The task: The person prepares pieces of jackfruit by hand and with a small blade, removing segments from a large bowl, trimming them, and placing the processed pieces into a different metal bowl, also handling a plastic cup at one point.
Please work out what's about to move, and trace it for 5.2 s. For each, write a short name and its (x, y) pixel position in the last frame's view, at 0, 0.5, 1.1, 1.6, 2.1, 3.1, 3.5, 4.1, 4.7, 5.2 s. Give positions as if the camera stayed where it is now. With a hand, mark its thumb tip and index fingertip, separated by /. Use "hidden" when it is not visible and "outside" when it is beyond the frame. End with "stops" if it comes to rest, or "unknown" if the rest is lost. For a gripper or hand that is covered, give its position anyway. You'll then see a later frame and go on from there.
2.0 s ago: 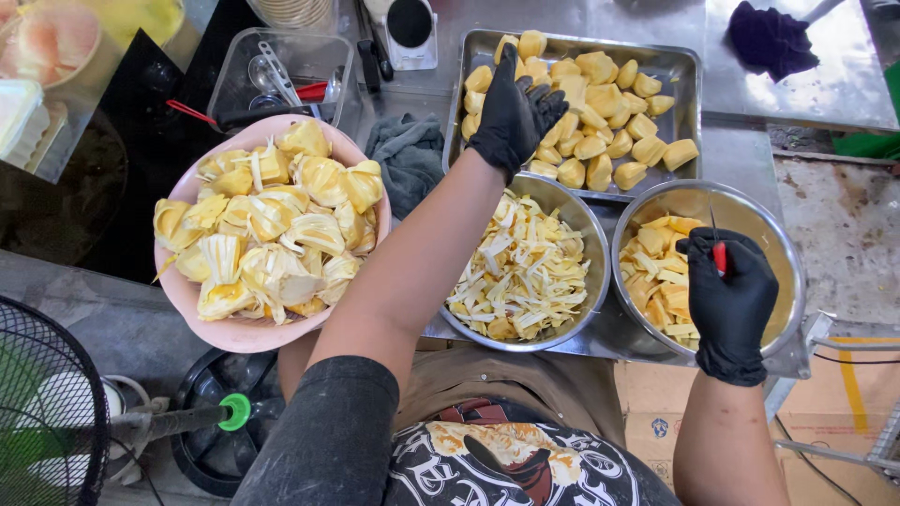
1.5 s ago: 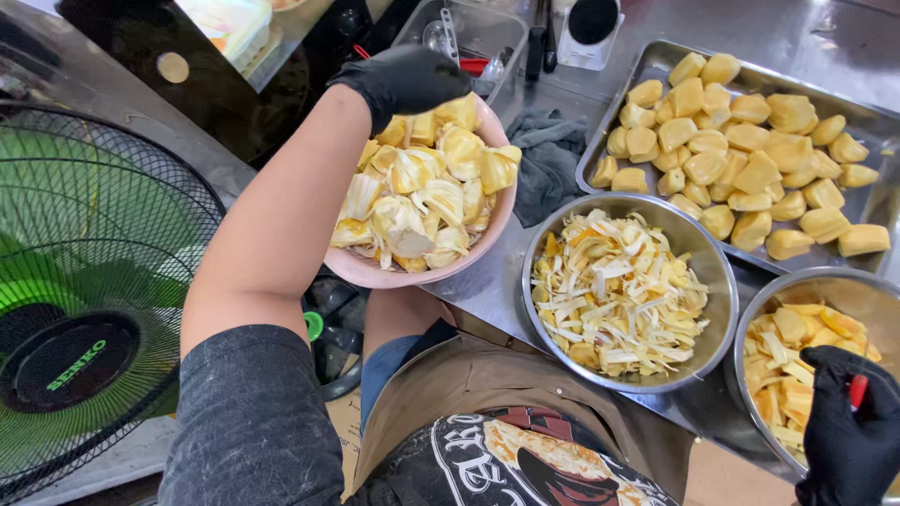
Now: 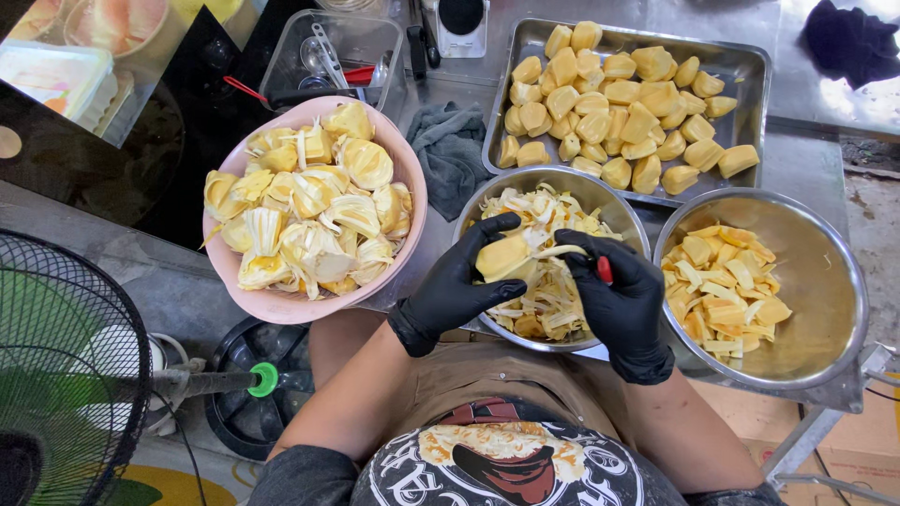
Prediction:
small red-handled knife: (603, 267) (623, 239) (564, 283) (540, 282) (540, 269) hidden hidden hidden (580, 251) hidden
yellow jackfruit pod: (506, 257) (489, 251) (493, 243) (507, 257) (507, 260) (495, 262) (493, 262) (503, 261) (473, 262) (493, 265)
left hand: (520, 287)/(517, 225) (480, 267)/(489, 227) (474, 235)/(489, 215) (492, 251)/(509, 232) (490, 253)/(509, 234) (481, 258)/(488, 234) (486, 265)/(490, 237) (469, 262)/(505, 229) (482, 269)/(496, 238) (523, 267)/(516, 254)
right hand: (565, 265)/(565, 245) (595, 256)/(596, 219) (569, 288)/(556, 250) (540, 296)/(540, 247) (536, 280)/(536, 231) (531, 280)/(523, 236) (528, 275)/(518, 243) (547, 273)/(528, 247) (601, 243)/(597, 277) (563, 269)/(555, 278)

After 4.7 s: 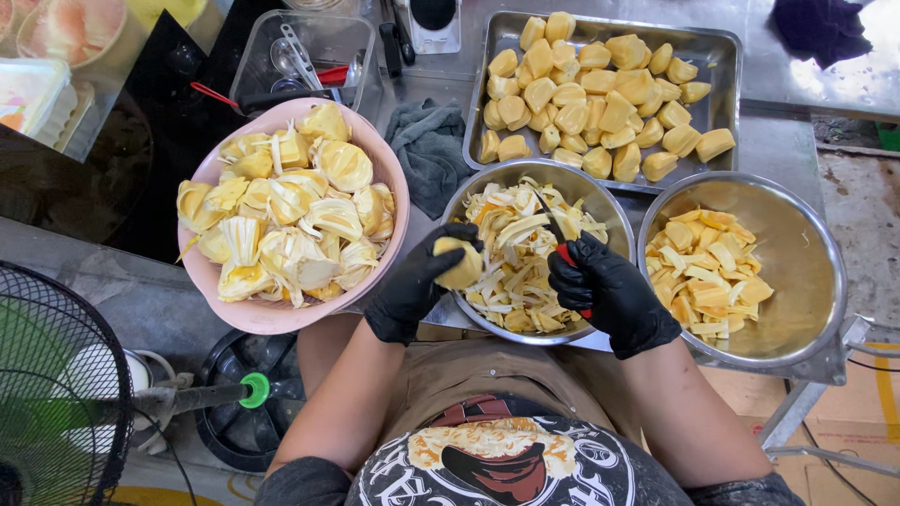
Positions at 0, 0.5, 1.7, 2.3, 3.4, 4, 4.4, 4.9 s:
small red-handled knife: (561, 246) hidden (533, 249) (571, 232) (784, 245) (595, 227) (747, 223) (560, 266)
yellow jackfruit pod: (457, 263) (475, 265) (473, 257) (478, 260) (473, 252) (471, 244) (485, 249) (505, 266)
left hand: (466, 269)/(479, 238) (505, 266)/(498, 253) (481, 243)/(485, 238) (478, 245)/(482, 237) (467, 256)/(481, 219) (460, 248)/(470, 213) (483, 267)/(486, 219) (509, 287)/(508, 234)
right hand: (581, 237)/(579, 271) (546, 265)/(539, 274) (504, 268)/(506, 249) (539, 248)/(544, 250) (757, 239)/(745, 242) (605, 234)/(599, 215) (726, 218)/(729, 209) (524, 293)/(529, 246)

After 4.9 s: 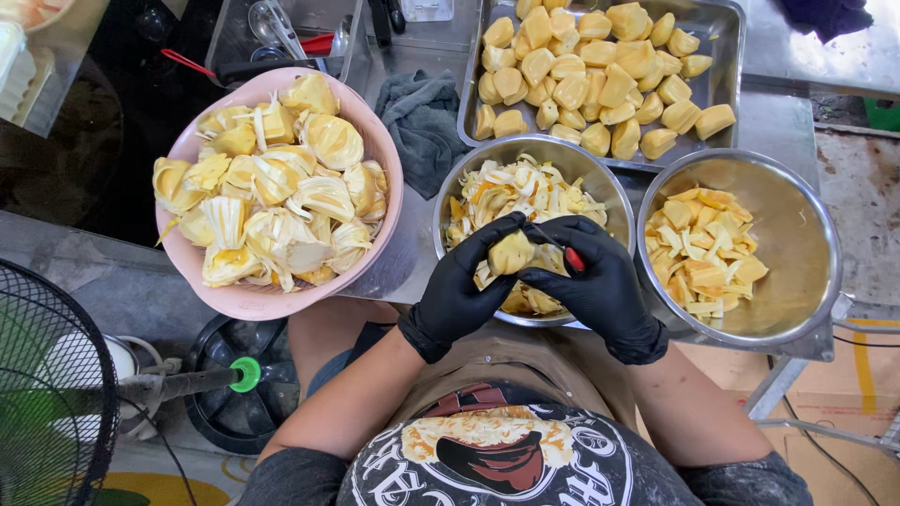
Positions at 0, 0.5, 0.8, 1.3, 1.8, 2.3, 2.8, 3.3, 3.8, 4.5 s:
small red-handled knife: (568, 254) (567, 264) (581, 241) (619, 226) (534, 250) (673, 234) (719, 243) (540, 231) (576, 194) (677, 159)
yellow jackfruit pod: (510, 254) (510, 258) (510, 255) (471, 229) (466, 231) (450, 219) (442, 212) (487, 227) (531, 201) (688, 135)
left hand: (515, 276)/(514, 221) (513, 282)/(515, 226) (513, 283)/(514, 228) (482, 255)/(474, 201) (458, 248)/(464, 201) (428, 228)/(442, 208) (428, 210)/(474, 195) (465, 234)/(478, 205) (482, 253)/(475, 219) (242, 115)/(237, 89)
right hand: (530, 282)/(536, 234) (544, 268)/(539, 237) (550, 244)/(545, 225) (584, 223)/(567, 217) (505, 270)/(505, 239) (678, 215)/(641, 207) (694, 244)/(703, 220) (499, 251)/(513, 189) (546, 205)/(543, 192) (657, 165)/(645, 158)

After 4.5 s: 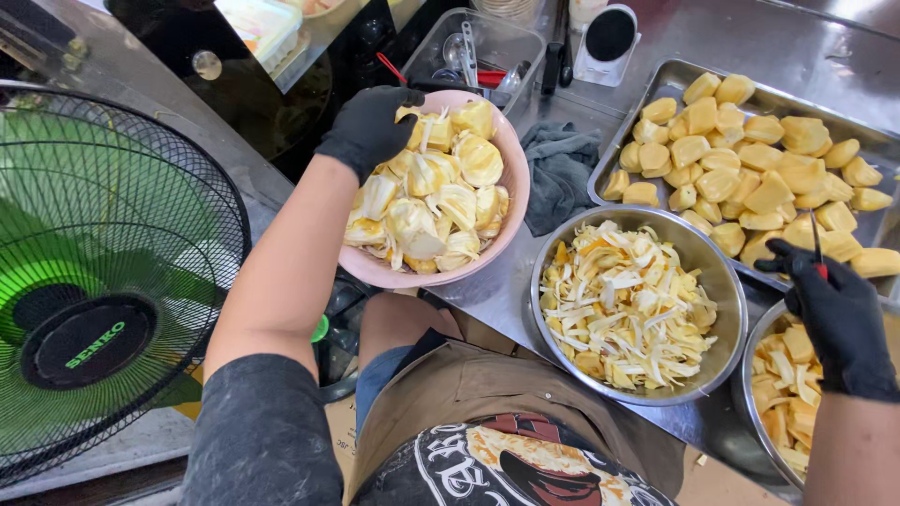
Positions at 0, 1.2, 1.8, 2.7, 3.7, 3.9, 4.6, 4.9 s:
small red-handled knife: (820, 264) (757, 350) (757, 395) (661, 321) (669, 314) (683, 309) (734, 293) (713, 296)
yellow jackfruit pod: hidden hidden (454, 115) (611, 268) (615, 279) (617, 280) (615, 300) (610, 280)
left hand: (418, 119)/(421, 98) (646, 292)/(668, 279) (458, 120)/(455, 98) (602, 266)/(615, 241) (605, 279)/(615, 255) (608, 284)/(621, 262) (608, 301)/(646, 266) (622, 313)/(623, 242)
right hand: (794, 264)/(780, 253) (722, 345)/(702, 314) (789, 387)/(736, 343) (655, 337)/(674, 284) (658, 317)/(673, 263) (659, 319)/(665, 269) (746, 293)/(722, 298) (688, 294)/(663, 265)

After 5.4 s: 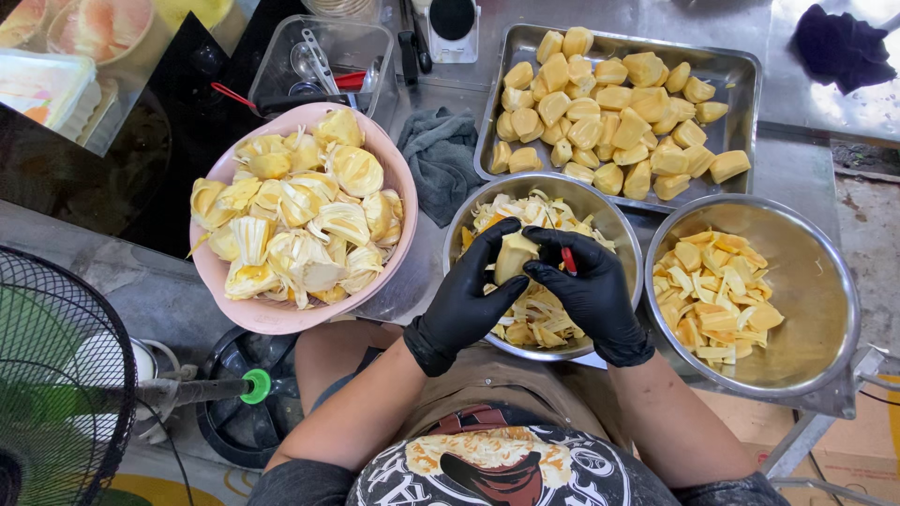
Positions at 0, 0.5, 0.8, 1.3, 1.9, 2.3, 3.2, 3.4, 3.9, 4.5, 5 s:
small red-handled knife: (567, 257) (595, 249) (588, 265) (581, 271) (588, 285) (600, 262) (593, 269) (645, 258) (737, 272) (653, 103) (483, 209)
yellow jackfruit pod: (515, 259) (492, 252) (497, 246) (509, 264) (506, 259) (500, 259) (522, 279) (500, 254) (515, 255) hidden hidden
left hand: (521, 284)/(512, 225) (504, 279)/(506, 230) (495, 271)/(506, 225) (511, 291)/(518, 240) (513, 286)/(515, 236) (503, 276)/(503, 222) (516, 305)/(519, 247) (492, 269)/(493, 228) (508, 263)/(502, 234) (358, 272)/(343, 219) (233, 294)/(199, 254)
right hand: (527, 272)/(534, 230) (561, 253)/(559, 238) (544, 269)/(548, 263) (536, 281)/(538, 243) (539, 292)/(550, 276) (572, 250)/(560, 238) (554, 283)/(548, 267) (603, 263)/(597, 247) (699, 268)/(707, 236) (627, 116)/(651, 86) (494, 217)/(469, 211)

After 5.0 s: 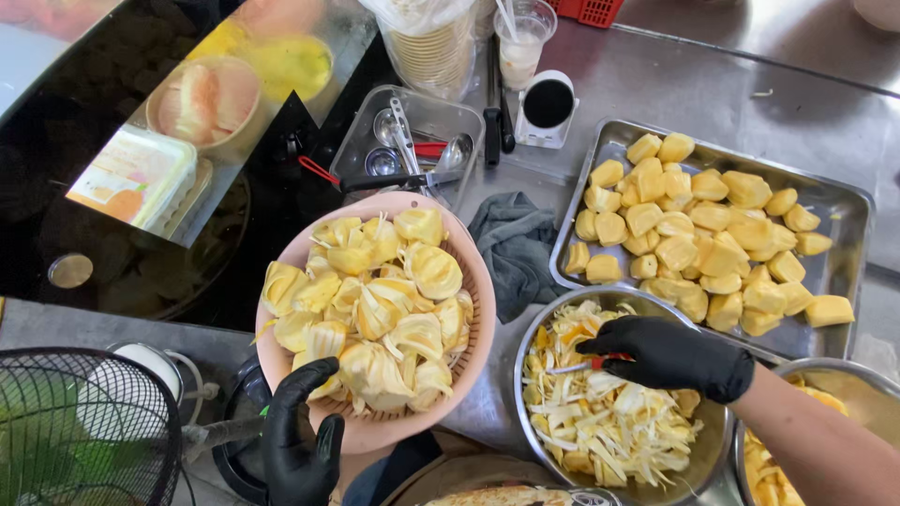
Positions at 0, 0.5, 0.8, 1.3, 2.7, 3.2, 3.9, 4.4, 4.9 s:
small red-handled knife: (596, 363) (654, 381) stops
clear plastic cup with straw: (522, 42) (588, 74) (616, 76) (599, 117) outside outside outside outside outside
left hand: (338, 415)/(316, 371) (338, 397)/(325, 364) (344, 394)/(327, 361) (481, 413)/(410, 317) outside/(577, 429) outside/(591, 441) outside/(574, 430) outside/(588, 432) outside/(599, 446)
right hand: (604, 371)/(574, 352) (583, 97)/(603, 69) (629, 79)/(642, 69) (641, 145)/(647, 134) outside outside outside outside (605, 495)/(594, 482)

